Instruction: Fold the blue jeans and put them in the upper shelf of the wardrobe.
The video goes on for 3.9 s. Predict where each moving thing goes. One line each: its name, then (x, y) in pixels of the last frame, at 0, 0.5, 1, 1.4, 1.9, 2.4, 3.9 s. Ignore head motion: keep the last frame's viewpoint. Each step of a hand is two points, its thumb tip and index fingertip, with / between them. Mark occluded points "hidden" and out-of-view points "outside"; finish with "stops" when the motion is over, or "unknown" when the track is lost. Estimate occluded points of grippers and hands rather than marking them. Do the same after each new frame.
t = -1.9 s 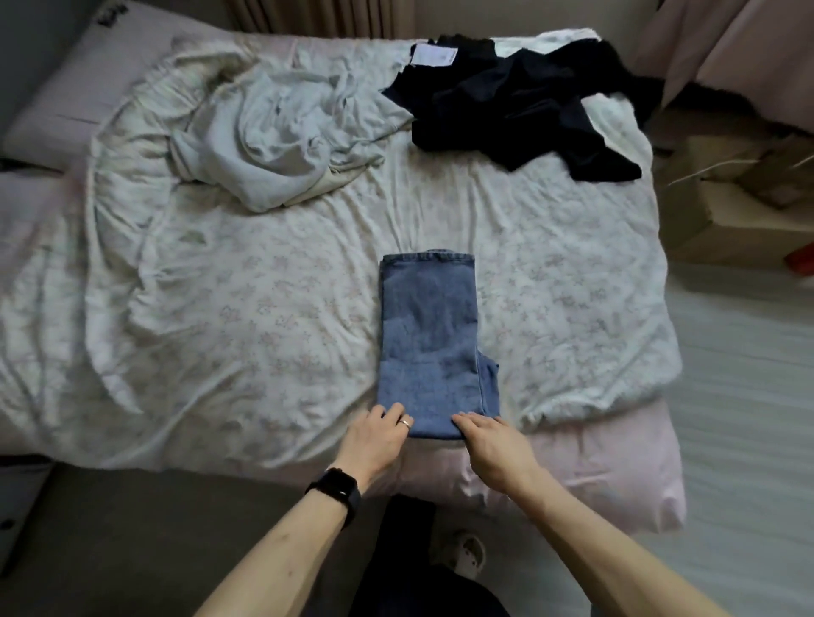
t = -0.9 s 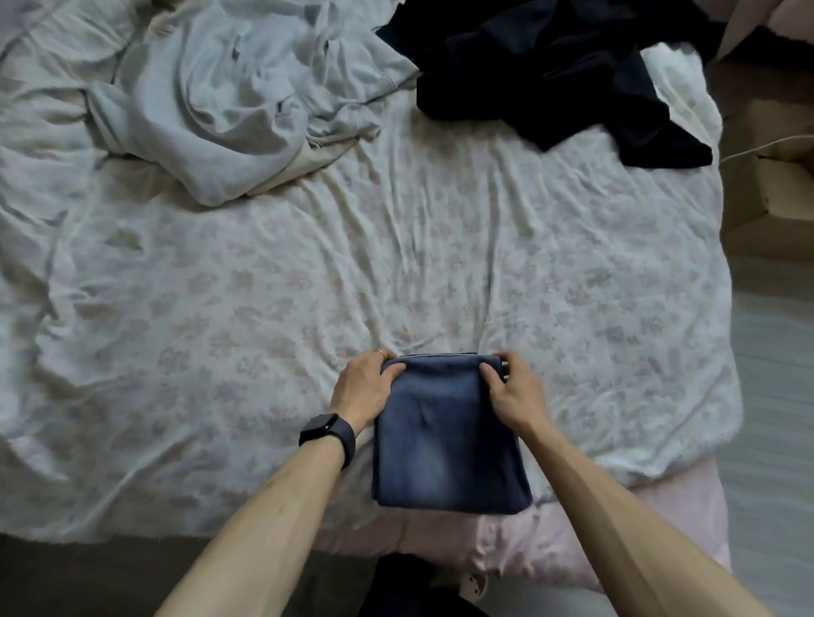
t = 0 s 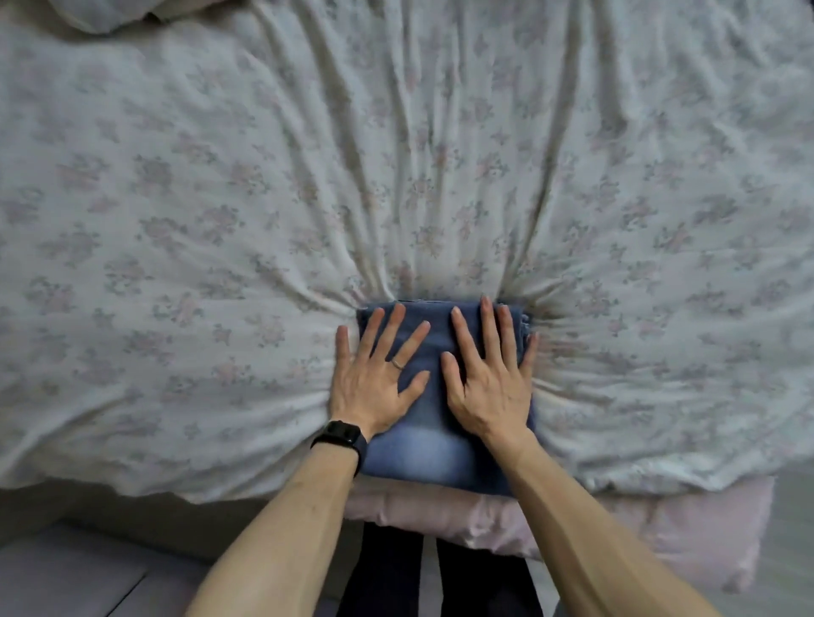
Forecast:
blue jeans: (435, 397) (432, 399) (451, 404) (458, 392) (437, 329) (434, 335) outside
left hand: (422, 370)/(418, 318) (424, 371)/(417, 319) (448, 354)/(457, 299) (412, 336)/(399, 335) (430, 344)/(422, 285) (381, 342)/(356, 295) outside
right hand: (453, 354)/(465, 309) (447, 357)/(476, 314) (486, 465)/(504, 464) (550, 394)/(588, 375) (448, 348)/(473, 297) (480, 333)/(518, 288) outside/(558, 560)

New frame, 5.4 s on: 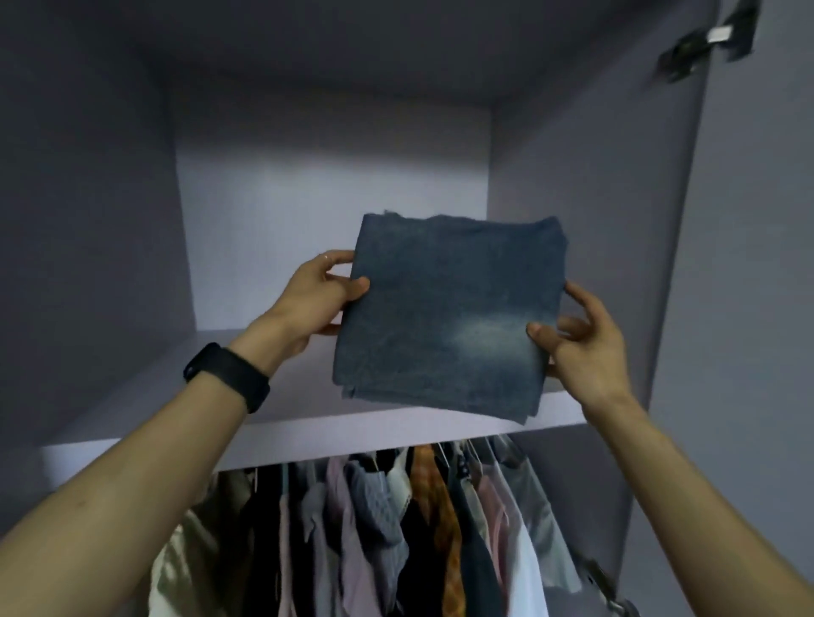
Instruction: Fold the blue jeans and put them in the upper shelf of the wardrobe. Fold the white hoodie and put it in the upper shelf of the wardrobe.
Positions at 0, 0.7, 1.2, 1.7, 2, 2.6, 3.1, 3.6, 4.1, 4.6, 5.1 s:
blue jeans: (449, 315) (390, 337) (372, 361) (327, 327) (334, 311) (334, 298) (321, 289) hidden hidden hidden hidden
left hand: (366, 277)/(367, 255) (375, 394)/(375, 346) (342, 398)/(353, 365) (310, 355)/(315, 338) (319, 337)/(324, 323) (324, 339)/(330, 316) (462, 386)/(469, 362) unknown
right hand: (533, 324)/(558, 277) (436, 371)/(424, 342) (426, 400)/(417, 369) (371, 353)/(363, 335) (377, 343)/(371, 323) (381, 334)/(374, 304) (518, 418)/(522, 379) unknown

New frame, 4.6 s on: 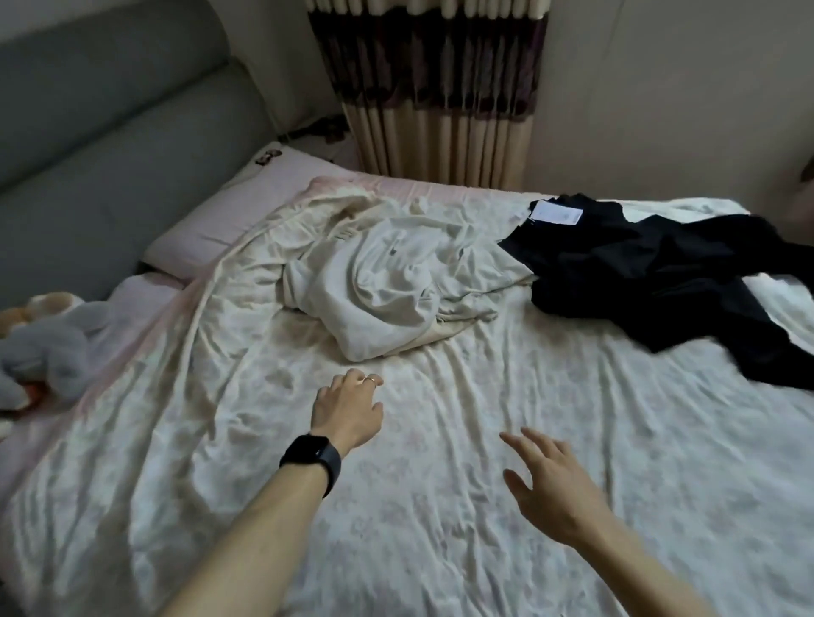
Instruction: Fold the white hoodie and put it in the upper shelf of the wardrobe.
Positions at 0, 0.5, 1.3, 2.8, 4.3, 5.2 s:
white hoodie with puppy print: (401, 277) (411, 289) (490, 265) outside (619, 586) (648, 611)
left hand: (378, 398)/(379, 375) (375, 350)/(375, 338) outside outside (560, 524)/(524, 486) (492, 408)/(491, 396)
right hand: (504, 464)/(503, 422) (472, 478)/(488, 445) (500, 307)/(542, 255) unknown

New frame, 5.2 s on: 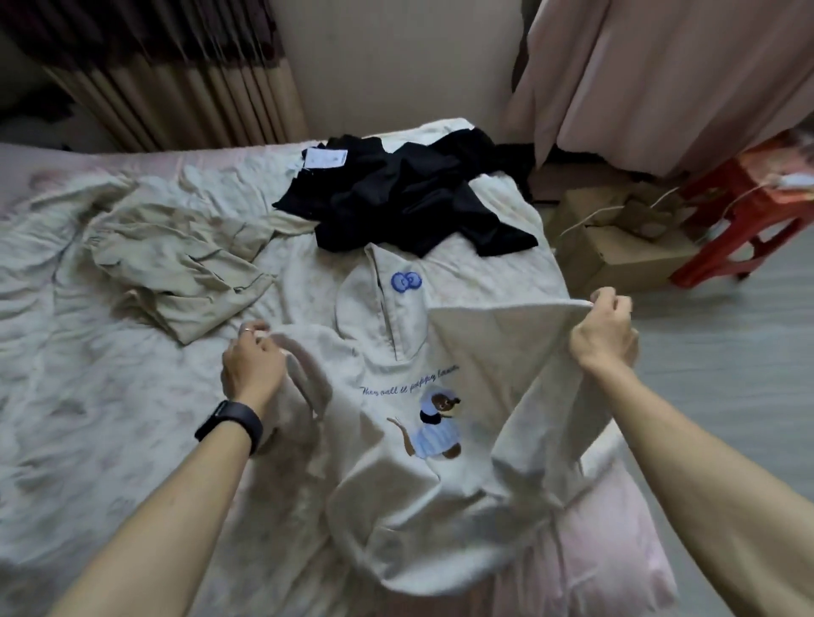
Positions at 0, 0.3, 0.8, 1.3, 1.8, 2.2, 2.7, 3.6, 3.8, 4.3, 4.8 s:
white hoodie with puppy print: (432, 426) (436, 414) (430, 417) (439, 432) (440, 451) (432, 446) (445, 480) (435, 503) (431, 488) (494, 441) (507, 416)
left hand: (264, 340)/(265, 329) (352, 469)/(343, 450) (365, 537)/(369, 519) (351, 542)/(368, 563) outside outside outside outside/(459, 582) (490, 514)/(476, 485) (521, 422)/(518, 394) (580, 341)/(570, 338)
right hand: (593, 320)/(595, 302) (534, 447)/(549, 433) (515, 528)/(513, 513) (560, 513)/(557, 529) outside (580, 583)/(587, 566) outside (545, 593)/(551, 583) (533, 495)/(543, 504) (718, 354)/(709, 349) (601, 384)/(598, 399)

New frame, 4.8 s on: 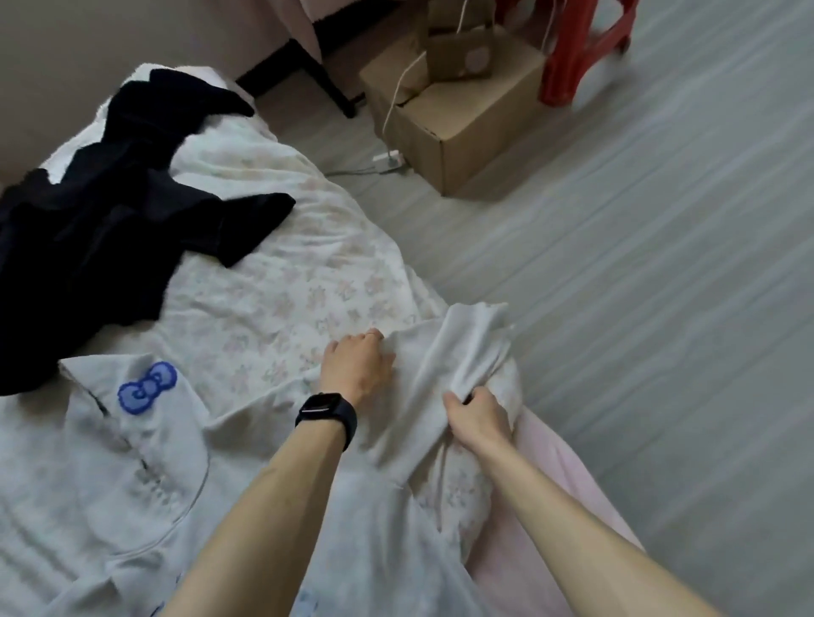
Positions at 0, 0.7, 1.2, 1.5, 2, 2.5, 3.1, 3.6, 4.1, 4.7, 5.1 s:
white hoodie with puppy print: (318, 534) (377, 451) (411, 415) (328, 503) (256, 581) outside (223, 605) (244, 584) (270, 587) outside (228, 610)
left hand: (387, 347)/(380, 342) (451, 308)/(455, 303) (505, 231)/(501, 267) (421, 341)/(401, 348) outside outside (307, 380)/(298, 414) (283, 445)/(278, 462) outside (327, 494)/(333, 444) (320, 506)/(313, 459)
right hand: (444, 386)/(456, 402) (503, 334)/(509, 340) (534, 284)/(534, 278) (460, 377)/(423, 377) outside outside (387, 473)/(366, 478) (360, 526)/(375, 515) outside (327, 531)/(348, 470) (339, 551)/(348, 488)

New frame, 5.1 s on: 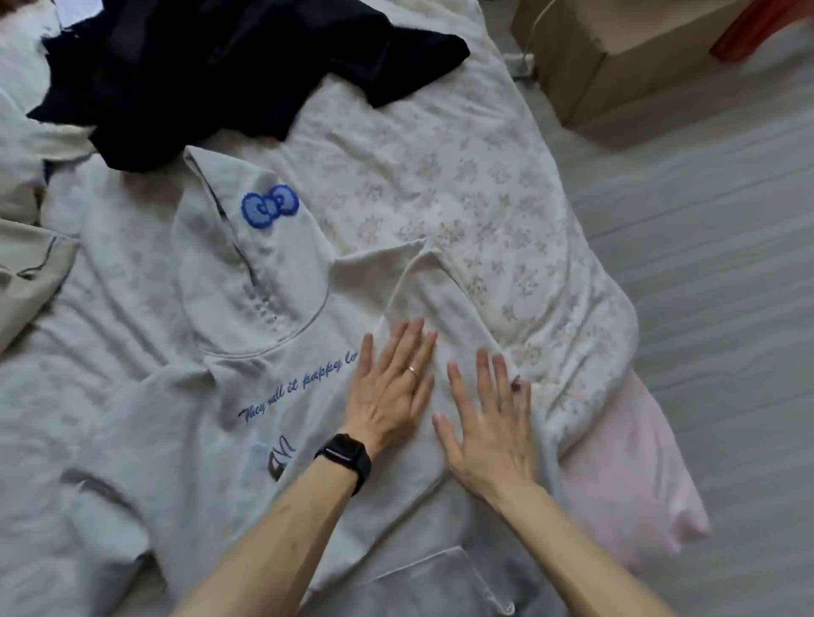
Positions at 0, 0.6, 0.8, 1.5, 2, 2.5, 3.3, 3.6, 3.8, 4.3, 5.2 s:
white hoodie with puppy print: (331, 439) (331, 439) (288, 463) (152, 498) (36, 590) (7, 543) outside (30, 536) outside outside (302, 473)
left hand: (424, 375)/(424, 330) (226, 611)/(216, 567) (94, 603)/(147, 590) outside outside outside outside outside outside outside (187, 581)/(198, 524)
right hand: (441, 418)/(456, 365) (302, 543)/(274, 499) (110, 552)/(107, 497) (15, 612)/(33, 542) outside outside outside outside outside outside (374, 514)/(371, 510)

